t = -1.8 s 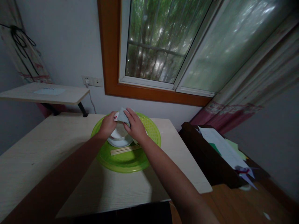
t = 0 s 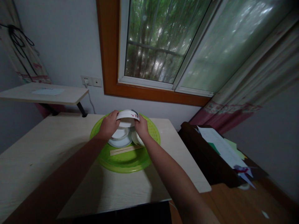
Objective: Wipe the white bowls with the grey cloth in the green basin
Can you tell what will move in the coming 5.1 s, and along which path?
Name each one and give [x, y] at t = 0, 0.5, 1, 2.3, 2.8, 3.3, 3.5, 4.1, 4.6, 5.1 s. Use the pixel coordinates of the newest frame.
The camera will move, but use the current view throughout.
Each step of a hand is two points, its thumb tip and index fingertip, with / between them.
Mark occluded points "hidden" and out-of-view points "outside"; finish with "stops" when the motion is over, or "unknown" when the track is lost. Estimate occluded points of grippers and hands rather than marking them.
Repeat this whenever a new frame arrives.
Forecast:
white bowl with red pattern: [128, 117] [127, 117] [128, 118] [129, 117] [127, 118] [127, 117] [125, 117] [117, 118] [122, 117] [120, 116]
grey cloth: [135, 113] [136, 113] [137, 113] [137, 112] [136, 113] [134, 114] [134, 115] [122, 115] [133, 117] [129, 116]
left hand: [118, 119]/[120, 115] [118, 120]/[120, 116] [119, 120]/[120, 115] [120, 120]/[121, 116] [117, 121]/[119, 117] [120, 119]/[121, 117] [115, 122]/[120, 116] [114, 120]/[119, 113] [112, 120]/[118, 110] [111, 120]/[116, 111]
right hand: [136, 120]/[132, 116] [136, 120]/[133, 115] [138, 120]/[134, 115] [136, 119]/[134, 117] [135, 123]/[132, 115] [134, 120]/[132, 117] [133, 121]/[131, 115] [122, 126]/[121, 113] [129, 124]/[129, 113] [128, 123]/[127, 112]

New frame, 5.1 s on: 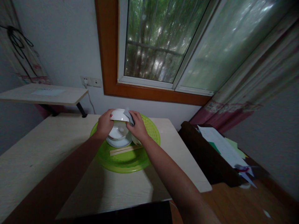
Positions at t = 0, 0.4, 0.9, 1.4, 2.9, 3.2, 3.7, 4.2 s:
grey cloth: [129, 116] [123, 116] [133, 117] hidden [128, 116] [125, 113] [124, 113] [129, 117]

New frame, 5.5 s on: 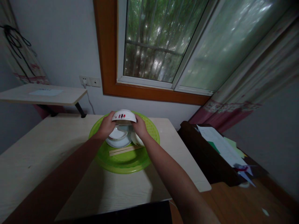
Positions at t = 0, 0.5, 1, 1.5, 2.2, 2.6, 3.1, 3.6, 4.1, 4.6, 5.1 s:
white bowl with red pattern: [124, 117] [120, 116] [116, 118] [118, 119] [119, 125] [117, 120] [120, 126] [116, 120] [122, 127] [121, 122] [115, 118]
grey cloth: hidden [131, 118] [122, 117] [125, 119] [120, 118] [125, 120] [122, 119] [124, 121] [123, 117] [132, 127] [128, 125]
left hand: [116, 120]/[119, 117] [110, 121]/[114, 115] [113, 119]/[116, 114] [111, 119]/[115, 113] [116, 120]/[116, 116] [110, 118]/[111, 114] [115, 121]/[117, 117] [112, 118]/[112, 115] [118, 121]/[118, 117] [115, 119]/[115, 113] [109, 116]/[108, 111]
right hand: [132, 121]/[129, 116] [126, 122]/[130, 110] [125, 122]/[122, 118] [129, 118]/[126, 116] [125, 121]/[121, 115] [131, 118]/[126, 117] [125, 121]/[121, 116] [130, 120]/[124, 117] [127, 119]/[123, 115] [136, 114]/[128, 116] [134, 116]/[128, 117]

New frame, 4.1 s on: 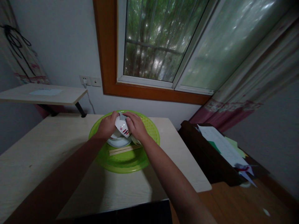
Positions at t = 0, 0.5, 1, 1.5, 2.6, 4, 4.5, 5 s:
white bowl with red pattern: [121, 126] [121, 122] [115, 118] [115, 119] [119, 123] [114, 118] [113, 120] [112, 117]
grey cloth: [122, 116] [132, 126] [127, 125] [121, 120] [127, 117] [123, 124] [120, 120] [123, 123]
left hand: [118, 120]/[118, 117] [114, 118]/[115, 112] [109, 116]/[108, 111] [111, 116]/[111, 112] [114, 118]/[114, 113] [109, 114]/[107, 111] [112, 115]/[111, 112] [108, 114]/[105, 111]
right hand: [127, 119]/[122, 115] [136, 114]/[128, 116] [134, 116]/[128, 116] [126, 122]/[122, 116] [130, 116]/[126, 115] [128, 120]/[122, 116] [126, 121]/[121, 115] [129, 119]/[124, 115]

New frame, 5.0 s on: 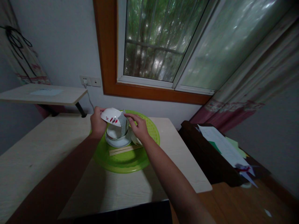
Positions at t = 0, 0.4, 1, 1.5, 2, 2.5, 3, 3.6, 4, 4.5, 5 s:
white bowl with red pattern: [112, 117] [116, 121] [118, 127] [118, 127] [120, 127] [119, 128] [118, 124] [115, 124] [112, 122] stops
left hand: [108, 114]/[105, 111] [114, 115]/[111, 113] [115, 117]/[117, 117] [116, 118]/[115, 118] [118, 117]/[116, 118] [117, 118]/[117, 118] [114, 116]/[115, 115] [115, 114]/[112, 114] [109, 112]/[107, 113] [111, 113]/[110, 114] [108, 111]/[106, 114]

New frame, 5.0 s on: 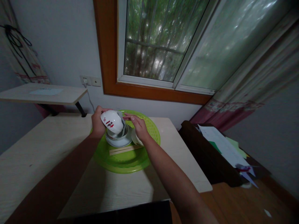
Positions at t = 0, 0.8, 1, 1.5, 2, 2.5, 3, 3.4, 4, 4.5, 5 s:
white bowl with red pattern: [112, 122] [115, 124] [114, 123] [115, 123] [114, 121] [118, 126] [118, 125] [113, 119] [115, 121] [117, 121] [120, 119]
grey cloth: [123, 123] [121, 117] [122, 117] [124, 121] [124, 120] [124, 117] [128, 124] [126, 125] [122, 116] [117, 116] [131, 116]
left hand: [108, 111]/[107, 114] [113, 113]/[112, 115] [112, 112]/[110, 115] [114, 113]/[111, 115] [112, 114]/[108, 116] [116, 117]/[115, 117] [114, 116]/[114, 116] [109, 113]/[106, 113] [107, 116]/[108, 116] [110, 118]/[113, 117] [111, 116]/[111, 116]
right hand: [132, 117]/[123, 118] [124, 121]/[121, 118] [125, 120]/[123, 120] [126, 119]/[124, 119] [127, 120]/[122, 118] [127, 118]/[122, 117] [129, 116]/[124, 117] [135, 113]/[125, 116] [132, 118]/[123, 115] [120, 126]/[116, 114] [130, 123]/[127, 111]

